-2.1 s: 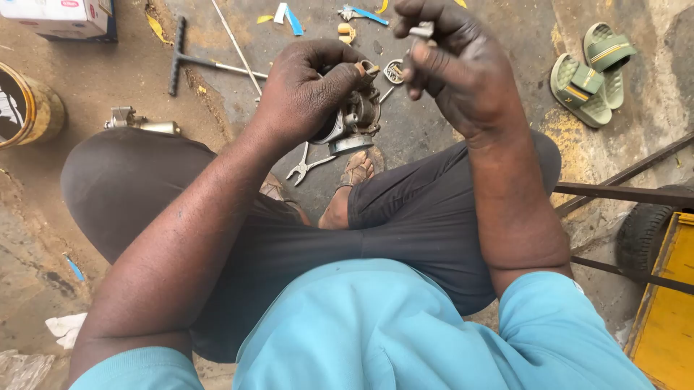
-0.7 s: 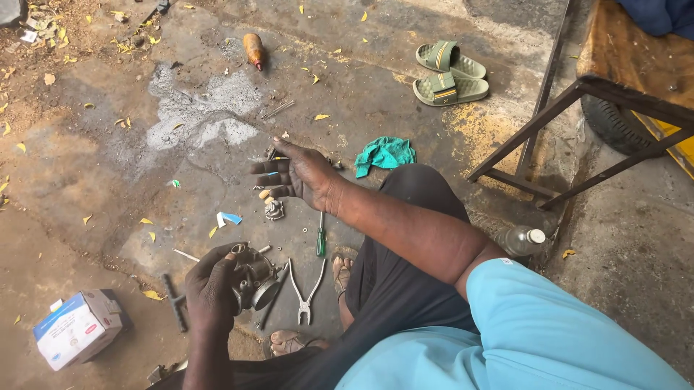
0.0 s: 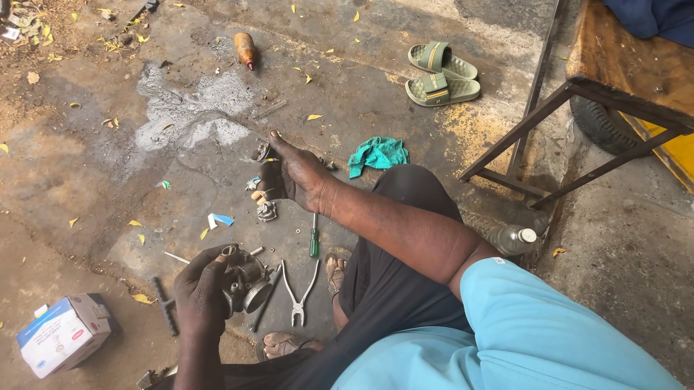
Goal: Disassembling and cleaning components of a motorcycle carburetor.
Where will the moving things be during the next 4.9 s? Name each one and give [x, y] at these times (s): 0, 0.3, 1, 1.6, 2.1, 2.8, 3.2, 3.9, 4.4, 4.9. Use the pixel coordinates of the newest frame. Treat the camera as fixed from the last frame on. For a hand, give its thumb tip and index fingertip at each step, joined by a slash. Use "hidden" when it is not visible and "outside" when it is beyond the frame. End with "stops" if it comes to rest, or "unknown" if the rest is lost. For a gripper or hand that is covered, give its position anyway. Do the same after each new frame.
metal carburetor body: [245, 280] [243, 280] [234, 269] [239, 277] [238, 277] [239, 276] [239, 276] [237, 274] [229, 278] [239, 277]
small metal throttle lever: [261, 153] [250, 163] [219, 227] [215, 251] [220, 247] [221, 247] [224, 246] [219, 247] [218, 253] [223, 257]
left hand: [219, 259]/[230, 248] [217, 258]/[228, 248] [216, 251]/[225, 246] [225, 251]/[232, 245] [227, 252]/[229, 242] [226, 251]/[230, 242] [231, 250]/[228, 242] [226, 247]/[225, 241] [224, 254]/[214, 245] [233, 257]/[224, 247]
right hand: [275, 134]/[256, 156] [250, 168]/[240, 154] [230, 243]/[205, 210] [233, 276]/[200, 246] [236, 274]/[203, 247] [236, 263]/[231, 244] [238, 246]/[230, 245] [243, 263]/[225, 243] [234, 262]/[201, 253] [239, 264]/[203, 259]

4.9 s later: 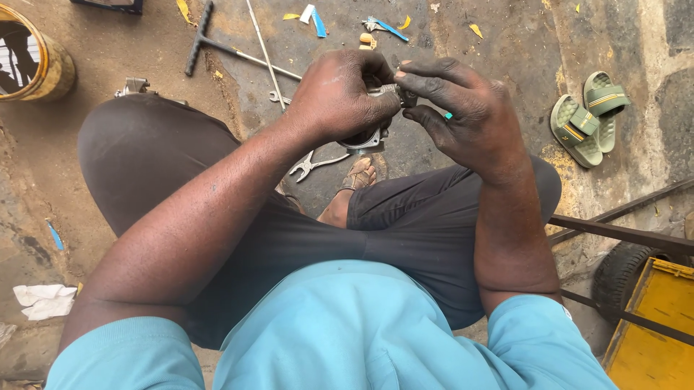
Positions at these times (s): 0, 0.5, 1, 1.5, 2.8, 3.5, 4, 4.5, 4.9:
metal carburetor body: [367, 121] [365, 124] [368, 128] [373, 127] [377, 140] [380, 134] [372, 126] [353, 112] [351, 116]
small metal throttle lever: [407, 95] [403, 95] [415, 96] [419, 98] [412, 95] [424, 99] [421, 105] [409, 98] [401, 89]
left hand: [392, 101]/[383, 80] [390, 95]/[380, 93] [402, 107]/[389, 85] [413, 107]/[392, 85] [405, 78]/[388, 92] [413, 80]/[397, 83] [402, 70]/[387, 77] [380, 55]/[365, 71] [379, 57]/[365, 68]
right hand: [401, 117]/[399, 76] [398, 119]/[397, 74] [405, 122]/[411, 73] [406, 119]/[413, 79] [426, 91]/[417, 89] [426, 116]/[428, 81] [413, 135]/[424, 94] [401, 120]/[411, 87] [389, 116]/[398, 74]

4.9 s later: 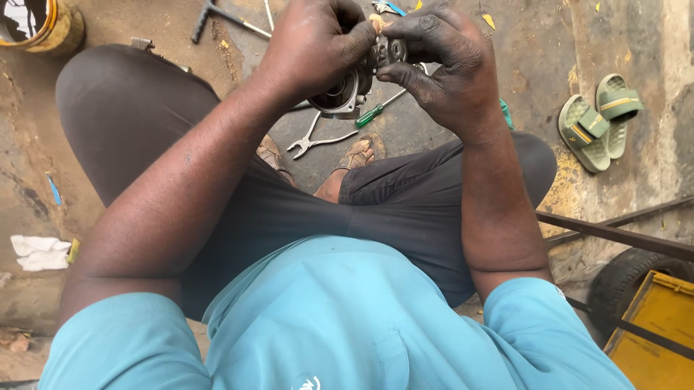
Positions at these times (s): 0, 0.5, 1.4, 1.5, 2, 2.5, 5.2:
small metal throttle lever: [393, 51] [391, 44] [379, 51] [376, 54] [381, 48] [384, 31] hidden
left hand: [375, 23]/[362, 36] [368, 20]/[358, 39] [359, 15]/[348, 28] [358, 17]/[349, 32] [365, 24]/[356, 35] [374, 16]/[364, 33] unknown
right hand: [381, 81]/[390, 35] [376, 79]/[387, 13] [373, 76]/[375, 26] [372, 80]/[370, 30] [375, 69]/[378, 29] [377, 39]/[387, 31] unknown

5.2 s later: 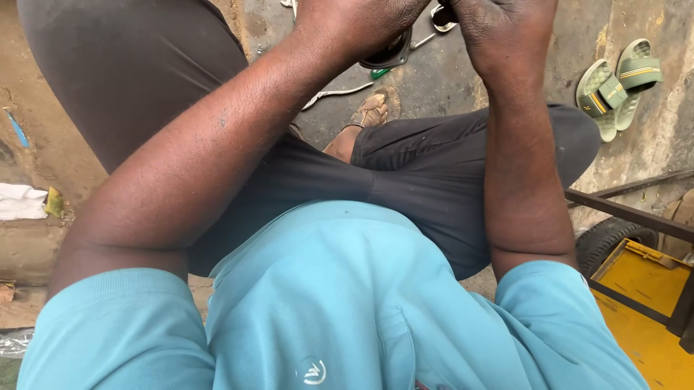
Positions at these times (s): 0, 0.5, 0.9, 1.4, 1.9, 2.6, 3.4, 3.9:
metal carburetor body: hidden hidden [400, 7] [397, 39] [383, 40] [386, 36] [277, 77] [174, 77]
small metal throttle lever: hidden hidden outside outside [456, 4] [442, 0] [277, 34] [177, 24]

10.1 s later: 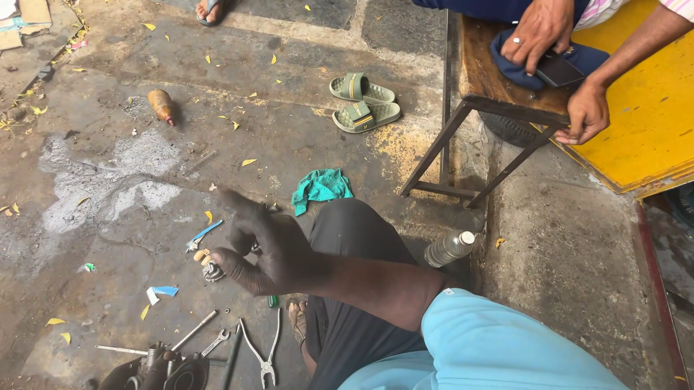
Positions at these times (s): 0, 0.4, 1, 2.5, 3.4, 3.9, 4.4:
metal carburetor body: hidden [181, 376] [200, 354] [187, 389] [195, 379] [192, 384] [199, 383]
small metal throttle lever: hidden hidden [198, 301] [187, 341] [186, 349] [185, 352] [193, 349]
right hand: [215, 252]/[224, 184] [217, 267]/[219, 219] [201, 291]/[189, 282] [198, 340]/[179, 334] [211, 351]/[171, 346] [206, 357]/[165, 348] [211, 357]/[171, 347]

